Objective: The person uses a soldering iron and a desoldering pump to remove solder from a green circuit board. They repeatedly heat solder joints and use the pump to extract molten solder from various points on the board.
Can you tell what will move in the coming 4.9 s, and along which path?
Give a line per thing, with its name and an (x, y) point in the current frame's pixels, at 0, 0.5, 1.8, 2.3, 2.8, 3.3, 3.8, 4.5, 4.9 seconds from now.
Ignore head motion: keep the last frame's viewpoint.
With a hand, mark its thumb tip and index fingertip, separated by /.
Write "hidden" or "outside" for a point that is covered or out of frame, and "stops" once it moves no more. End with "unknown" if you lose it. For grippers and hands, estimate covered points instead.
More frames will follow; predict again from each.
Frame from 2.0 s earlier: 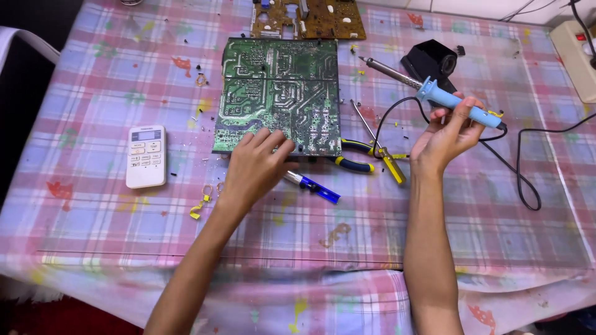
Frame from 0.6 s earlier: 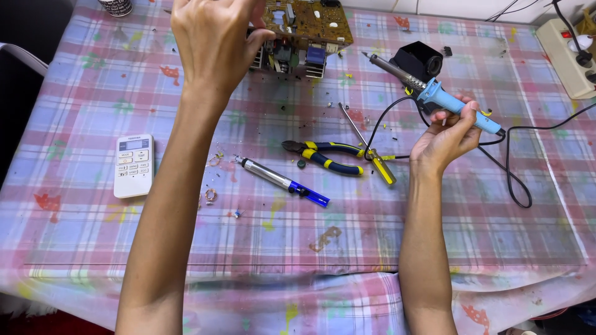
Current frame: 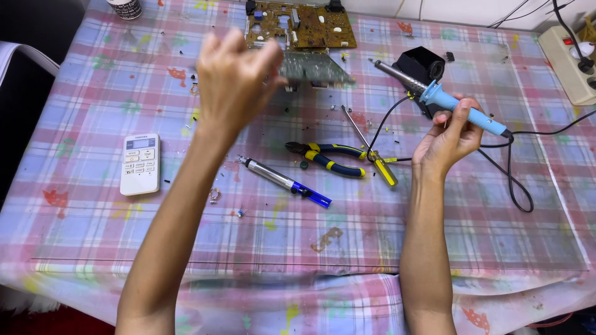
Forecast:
green circuit board: (291, 70) (279, 100) (270, 97) stops
light blue soldering iron: (438, 97) (404, 113) (473, 102) (455, 99) (412, 101) (386, 106) (371, 117) stops
blue and silver desoldering pump: (285, 182) (285, 182) (285, 182) (285, 182) (285, 182) (284, 151) (226, 101) stops
left hand: (290, 74)/(268, 64) (289, 139)/(283, 151) (333, 114)/(334, 104) (288, 165)/(295, 150) (331, 160)/(322, 146) (290, 168)/(292, 150) (231, 96)/(223, 87) (232, 100)/(222, 89) (235, 101)/(225, 89)
right hand: (468, 103)/(463, 106) (438, 101)/(427, 106) (506, 118)/(499, 118) (489, 111)/(477, 118) (440, 104)/(436, 105) (398, 101)/(397, 103) (385, 104)/(381, 111) stops

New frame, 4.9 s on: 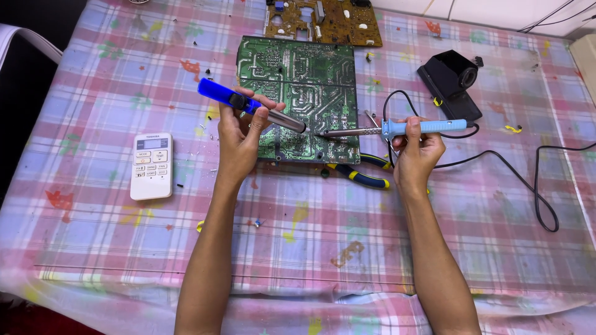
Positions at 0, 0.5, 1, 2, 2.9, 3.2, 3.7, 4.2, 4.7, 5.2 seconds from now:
light blue soldering iron: (396, 128) (394, 130) (392, 129) (397, 130) (398, 132) (397, 131) (397, 131) (397, 129) (397, 134) (396, 141)
blue and silver desoldering pump: (253, 106) (252, 106) (248, 104) (253, 108) (253, 109) (249, 108) (379, 301) (308, 189) (255, 104) (252, 110)
left hand: (264, 108)/(253, 94) (261, 107)/(250, 94) (258, 105)/(247, 93) (263, 107)/(252, 94) (262, 108)/(250, 95) (257, 106)/(246, 93) (414, 307)/(373, 292) (456, 290)/(476, 302) (275, 103)/(236, 88) (267, 106)/(227, 99)
right hand: (414, 116)/(408, 121) (412, 117)/(407, 122) (411, 117)/(406, 122) (407, 118)/(407, 121) (403, 121)/(408, 125) (404, 119)/(406, 123) (407, 119)/(407, 124) (406, 118)/(408, 122) (402, 123)/(404, 126) (396, 132)/(400, 134)

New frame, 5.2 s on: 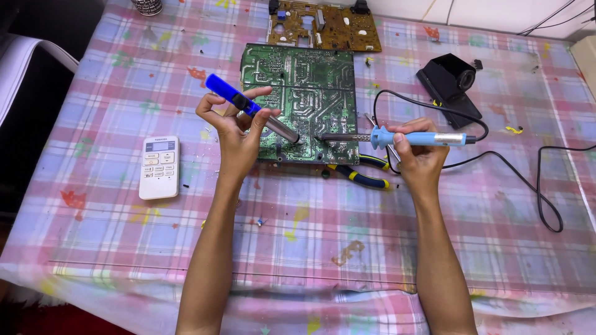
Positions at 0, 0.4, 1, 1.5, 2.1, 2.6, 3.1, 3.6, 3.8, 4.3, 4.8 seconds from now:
light blue soldering iron: (393, 139) (392, 140) (394, 131) (392, 131) (392, 132) (392, 132) (396, 131) (395, 133) (398, 133) (390, 109) (396, 140)
blue and silver desoldering pump: (253, 110) (250, 110) (248, 108) (245, 108) (244, 108) (245, 108) (243, 108) (243, 108) (240, 107) stops
left hand: (268, 106)/(230, 100) (264, 107)/(245, 86) (255, 105)/(243, 90) (254, 104)/(241, 91) (253, 104)/(239, 90) (254, 105)/(240, 91) (253, 105)/(239, 90) (252, 105)/(237, 90) (249, 103)/(234, 89) (242, 101)/(227, 89) (243, 100)/(229, 89)
right hand: (393, 130)/(397, 132) (397, 136)/(397, 137) (405, 118)/(402, 124) (406, 118)/(402, 125) (404, 119)/(401, 126) (406, 120)/(403, 127) (410, 119)/(407, 125) (407, 120)/(405, 127) (404, 120)/(404, 127) (383, 101)/(389, 101) (405, 127)/(404, 133)

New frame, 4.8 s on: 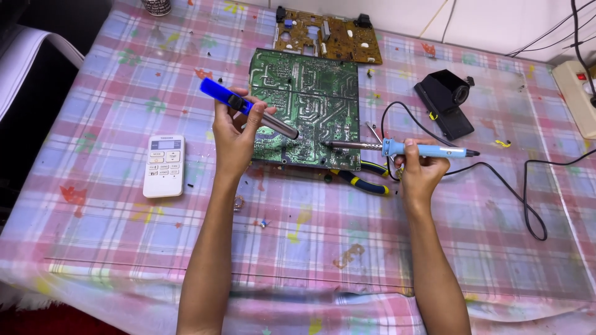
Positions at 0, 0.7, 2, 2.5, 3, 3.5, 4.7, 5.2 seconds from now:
blue and silver desoldering pump: (250, 109) (249, 108) (249, 108) (249, 107) (249, 107) (248, 107) (249, 108) (279, 129)
left hand: (258, 104)/(244, 92) (258, 103)/(244, 92) (257, 102)/(243, 92) (258, 103)/(244, 92) (257, 103)/(243, 92) (257, 103)/(243, 92) (261, 105)/(247, 93) (292, 130)/(286, 112)
right hand: (408, 136)/(406, 142) (419, 139)/(415, 144) (411, 139)/(407, 144) (420, 139)/(415, 144) stops

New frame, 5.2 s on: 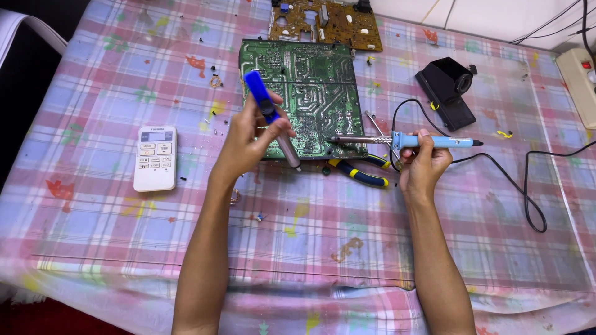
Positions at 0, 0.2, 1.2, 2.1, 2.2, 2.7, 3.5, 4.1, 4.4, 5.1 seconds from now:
blue and silver desoldering pump: (274, 120) (260, 114) (255, 113) (255, 113) (255, 113) (254, 113) (254, 113) (273, 114) (274, 113) (268, 109)
left hand: (288, 122)/(282, 102) (273, 113)/(267, 96) (269, 112)/(262, 96) (270, 113)/(262, 97) (271, 113)/(262, 97) (271, 114)/(262, 97) (271, 114)/(262, 97) (286, 116)/(272, 102) (289, 117)/(273, 104) (283, 113)/(267, 100)
right hand: (422, 129)/(417, 135) (428, 129)/(423, 135) (416, 129)/(408, 134) (413, 130)/(406, 134) (410, 131)/(405, 135) (420, 131)/(415, 134) stops

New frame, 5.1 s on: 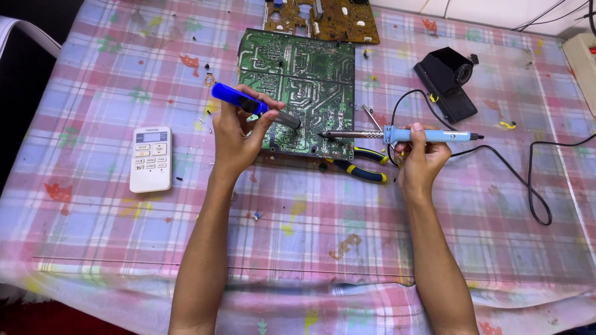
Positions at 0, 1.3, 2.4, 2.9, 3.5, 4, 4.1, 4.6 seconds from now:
light blue soldering iron: (400, 135) (394, 135) (368, 110) (384, 140) (393, 139) stops
blue and silver desoldering pump: (258, 107) (261, 110) (244, 108) stops
left hand: (274, 111)/(256, 98) (276, 114)/(260, 99) (260, 110)/(243, 97) (265, 110)/(248, 98) stops
right hand: (415, 124)/(408, 129) (406, 123)/(403, 129) (352, 112)/(354, 107) (384, 145)/(385, 138) (411, 129)/(406, 134) stops

